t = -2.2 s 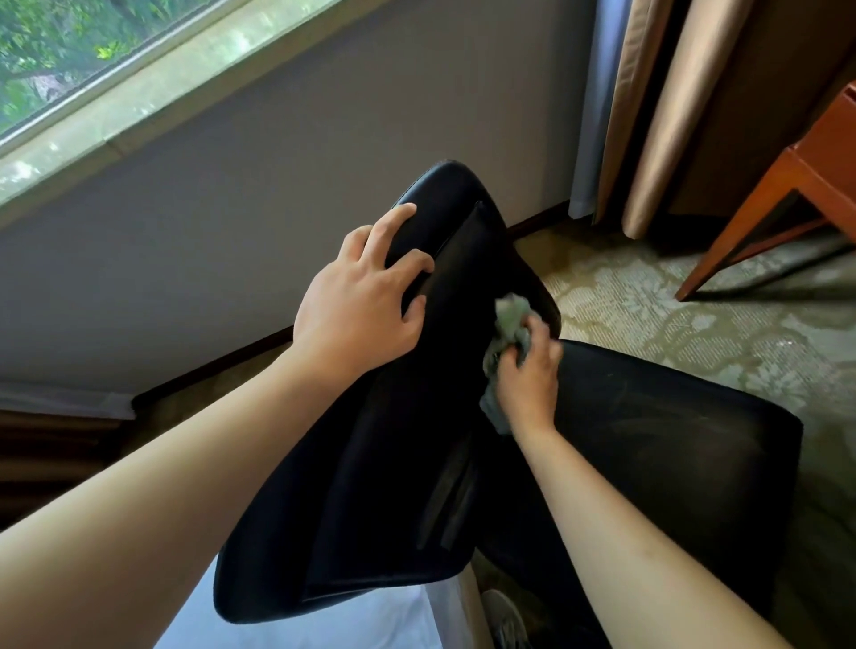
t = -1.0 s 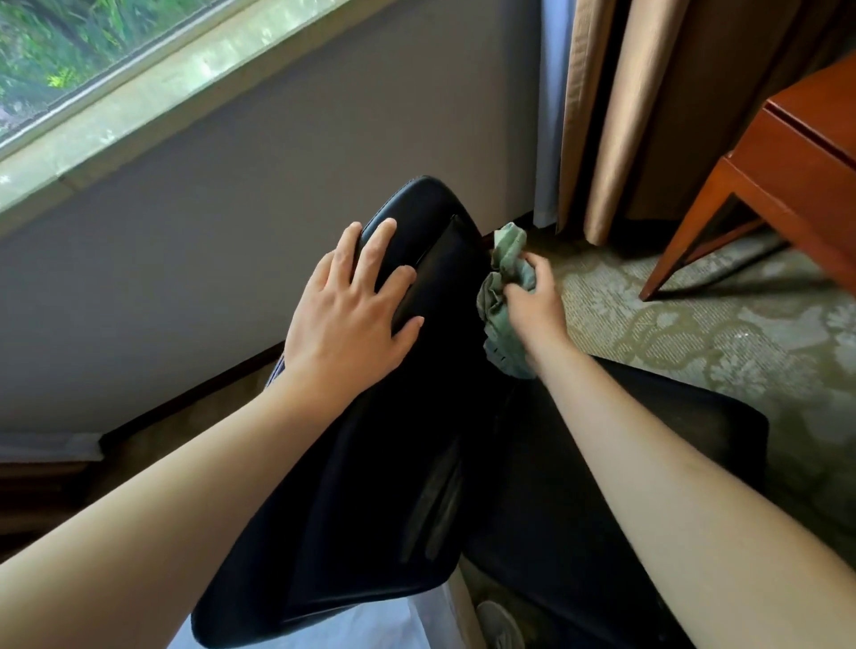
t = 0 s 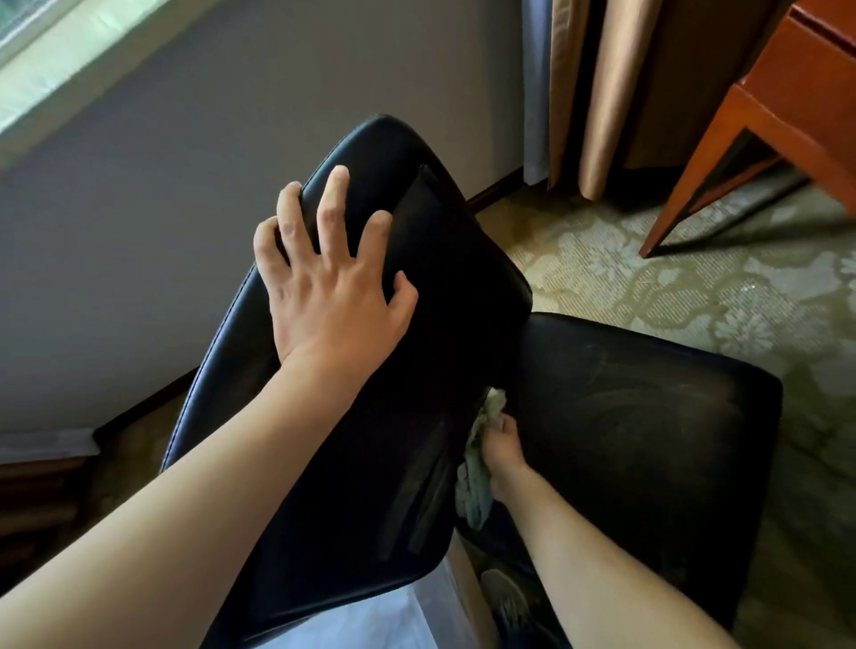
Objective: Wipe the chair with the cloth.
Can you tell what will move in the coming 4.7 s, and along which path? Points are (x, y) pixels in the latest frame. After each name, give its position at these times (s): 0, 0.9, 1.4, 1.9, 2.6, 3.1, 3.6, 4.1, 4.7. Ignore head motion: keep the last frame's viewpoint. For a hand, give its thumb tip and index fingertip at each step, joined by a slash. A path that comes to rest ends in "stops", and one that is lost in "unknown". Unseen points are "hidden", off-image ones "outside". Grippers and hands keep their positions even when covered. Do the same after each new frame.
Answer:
green cloth: (477, 462) (512, 403) (474, 526) (487, 444) (450, 398) (413, 417) (449, 528) (428, 488) (389, 427)
black leather swivel chair: (461, 408) (466, 395) (467, 389) (476, 386) (449, 448) (450, 472) (445, 451) (432, 465) (440, 460)
left hand: (395, 274)/(370, 224) (405, 269)/(380, 220) (405, 263)/(380, 217) (406, 261)/(380, 213) (354, 480)/(361, 420) (364, 489)/(362, 426) (372, 487)/(364, 428) (356, 489)/(348, 426) (349, 488)/(347, 429)
right hand: (482, 409)/(485, 410) (517, 362)/(505, 359) (467, 483)/(458, 478) (489, 418)/(496, 393) (473, 427)/(454, 380) (424, 410)/(400, 362) (449, 501)/(442, 468) (444, 513)/(429, 472) (393, 456)/(379, 412)

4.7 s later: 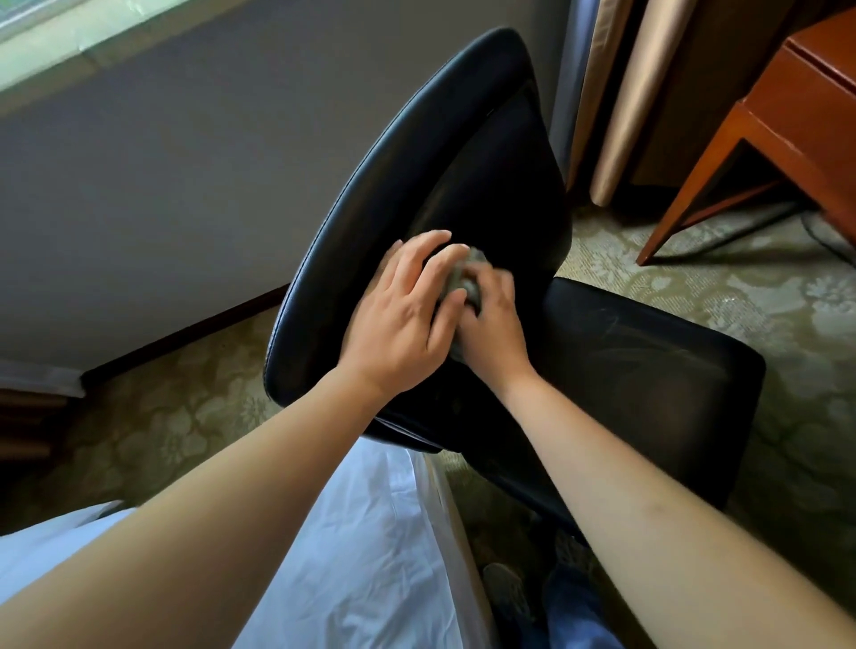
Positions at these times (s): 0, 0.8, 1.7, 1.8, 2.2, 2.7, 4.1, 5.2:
green cloth: (464, 284) (450, 366) (474, 429) (472, 448) (469, 462) (482, 422) (495, 438) (561, 406)
black leather swivel chair: (508, 308) (502, 316) (504, 318) (510, 316) (510, 312) (492, 317) (523, 295) (545, 334)
left hand: (456, 285)/(455, 247) (446, 280)/(449, 248) (460, 285)/(459, 267) (459, 285)/(464, 269) (441, 426)/(463, 421) (429, 439)/(433, 450) (438, 461)/(433, 442) (504, 472)/(493, 460)
right hand: (464, 308)/(457, 272) (458, 383)/(451, 349) (482, 408)/(480, 378) (478, 419)/(485, 396) (483, 420)/(463, 427) (487, 389)/(489, 379) (506, 413)/(493, 407) (565, 410)/(545, 381)

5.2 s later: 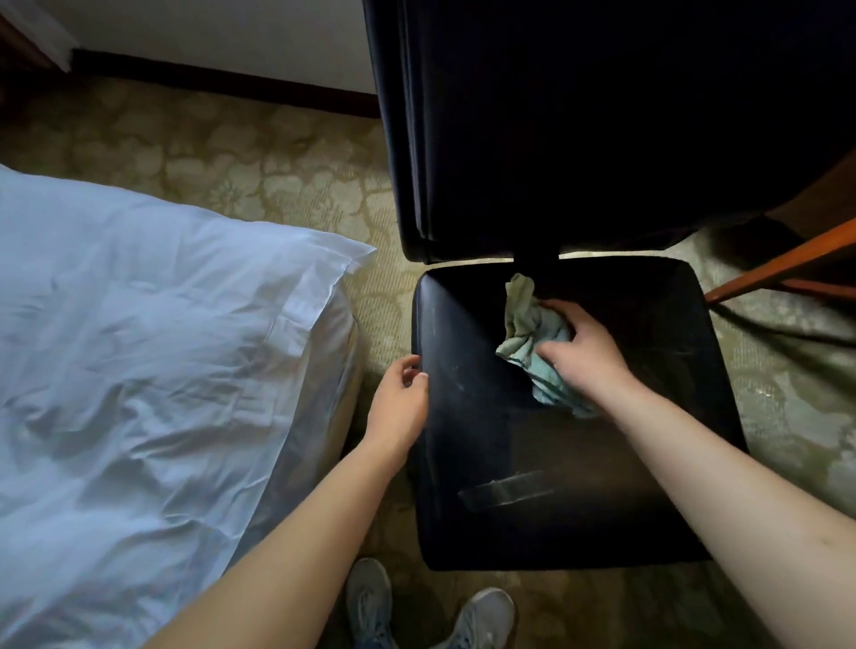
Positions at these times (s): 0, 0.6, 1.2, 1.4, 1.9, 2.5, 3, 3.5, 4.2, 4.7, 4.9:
green cloth: (535, 341) (462, 294) (451, 307) (428, 335) (453, 288) (422, 303) (412, 294) (408, 401) (426, 357) (424, 321) (412, 411)
black leather swivel chair: (575, 254) (550, 268) (557, 267) (556, 268) (556, 268) (562, 275) (551, 268) (530, 273) (531, 263) (531, 250) (542, 277)
left hand: (419, 369)/(417, 352) (395, 339)/(399, 328) (413, 322)/(425, 329) (412, 329)/(429, 331) (407, 329)/(420, 335) (385, 306)/(417, 327) (377, 300)/(416, 330) (374, 291)/(413, 325) (368, 291)/(399, 327) (370, 297)/(409, 328) (374, 295)/(413, 322)
right hand: (537, 347)/(537, 303) (476, 306)/(470, 275) (453, 313)/(459, 296) (433, 343)/(435, 323) (461, 295)/(452, 271) (430, 304)/(412, 288) (419, 291)/(399, 282) (406, 397)/(391, 381) (386, 362)/(391, 349) (384, 318)/(395, 307) (379, 429)/(391, 418)

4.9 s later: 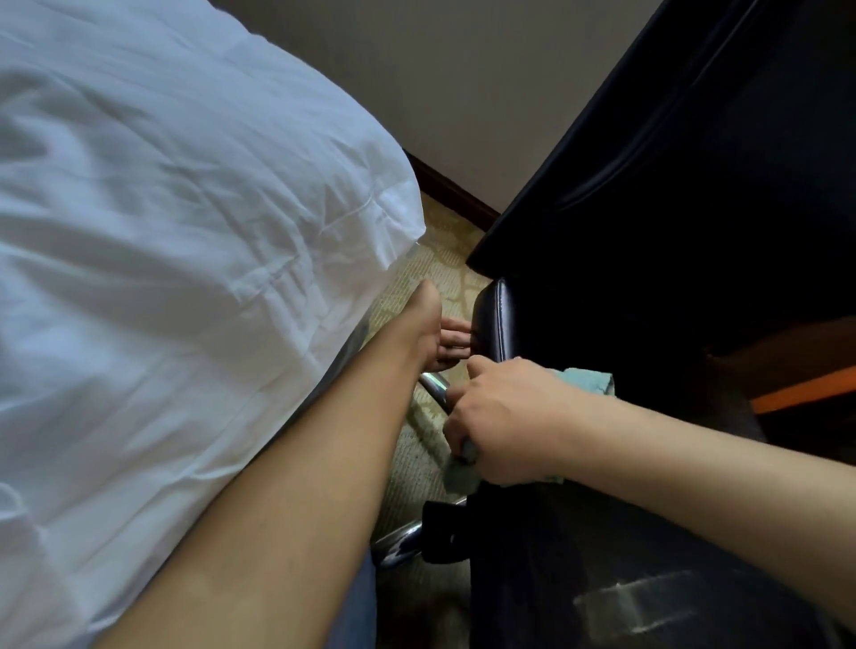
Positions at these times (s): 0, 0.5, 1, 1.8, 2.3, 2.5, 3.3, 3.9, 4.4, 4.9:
green cloth: (515, 435) (499, 402) (501, 424) (521, 548) (535, 531) (516, 579) (500, 454) (512, 385) (501, 505) (520, 426)
black leather swivel chair: (655, 321) (675, 336) (661, 436) (646, 424) (653, 436) (648, 431) (671, 422) (685, 397) (673, 406) (672, 395)
left hand: (433, 283)/(471, 336) (469, 294)/(475, 355) (470, 296)/(487, 353) (492, 326)/(507, 368) (510, 355)/(501, 383) (506, 357)/(498, 380) (508, 366)/(512, 384) (496, 325)/(504, 365) (503, 311)/(491, 361) (506, 320)/(507, 356)
right hand: (449, 455)/(458, 445) (477, 378)/(454, 379) (486, 393)/(448, 400) outside (421, 646)/(407, 629) outside (530, 438)/(481, 424) (540, 383)/(499, 363) (538, 501)/(493, 485) (554, 448)/(518, 404)

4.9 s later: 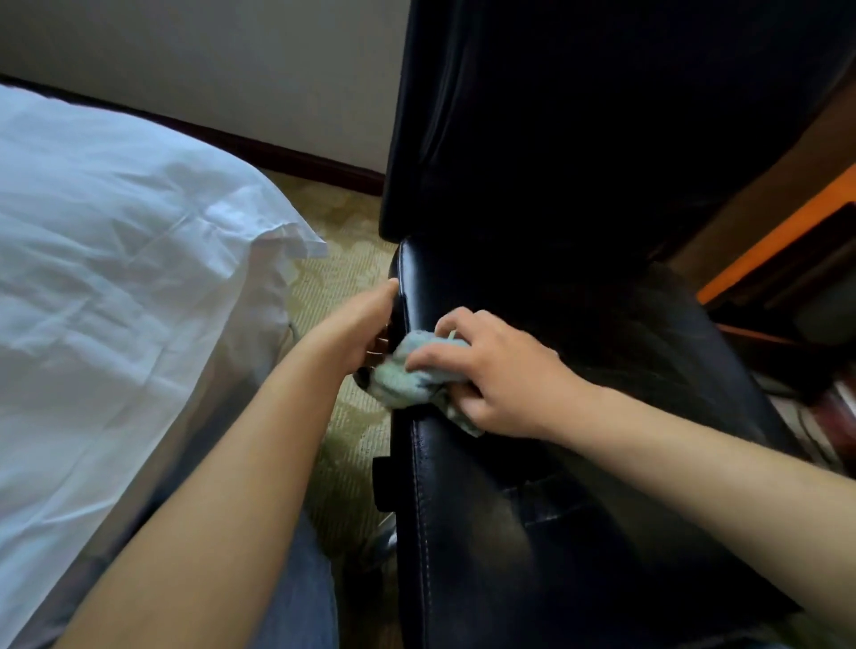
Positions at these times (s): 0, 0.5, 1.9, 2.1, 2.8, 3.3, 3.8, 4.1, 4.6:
green cloth: (417, 377) (458, 306) (481, 286) (438, 288) (397, 252) (610, 274) (554, 270) (680, 307) (607, 291)
black leather swivel chair: (568, 301) (569, 284) (598, 251) (580, 251) (593, 243) (587, 242) (581, 246) (605, 256) (586, 254)
left hand: (398, 284)/(411, 317) (407, 293)/(413, 286) (431, 294)/(429, 252) (423, 291)/(408, 241) (428, 306)/(424, 276) (431, 290)/(433, 262) (435, 286)/(447, 256) (451, 273)/(459, 250) (455, 266)/(461, 248)
right hand: (454, 387)/(411, 358) (492, 321)/(455, 286) (500, 295)/(483, 260) (455, 288)/(431, 252) (416, 259)/(401, 240) (612, 276)/(614, 251) (569, 266)/(549, 242) (703, 308)/(690, 282) (624, 294)/(605, 262)

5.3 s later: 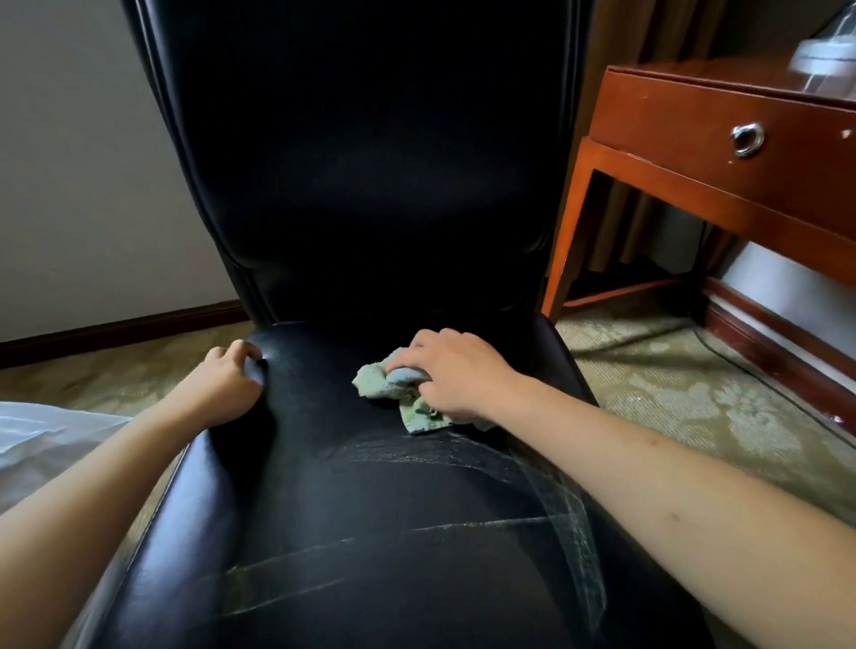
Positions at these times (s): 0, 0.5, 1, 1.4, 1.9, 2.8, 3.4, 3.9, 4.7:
green cloth: (401, 389) (541, 396) (579, 367) (556, 356) (601, 432) (595, 413) (598, 431) (600, 496) (610, 472)
black leather swivel chair: (388, 328) (396, 323) (425, 314) (433, 307) (436, 308) (439, 308) (441, 326) (452, 338) (443, 363)
left hand: (250, 382)/(257, 359) (274, 365)/(279, 347) (528, 374)/(524, 344) (534, 386)/(533, 354) (553, 390)/(528, 352) (548, 389)/(522, 349) (544, 383)/(517, 344) (550, 388)/(524, 345) (589, 432)/(587, 403)
right hand: (430, 377)/(387, 362) (571, 389)/(528, 369) (601, 358)/(570, 334) (584, 344)/(547, 322) (622, 424)/(608, 395) (621, 406)/(606, 371) (623, 419)/(612, 388) (630, 486)/(620, 447) (635, 467)/(626, 436)

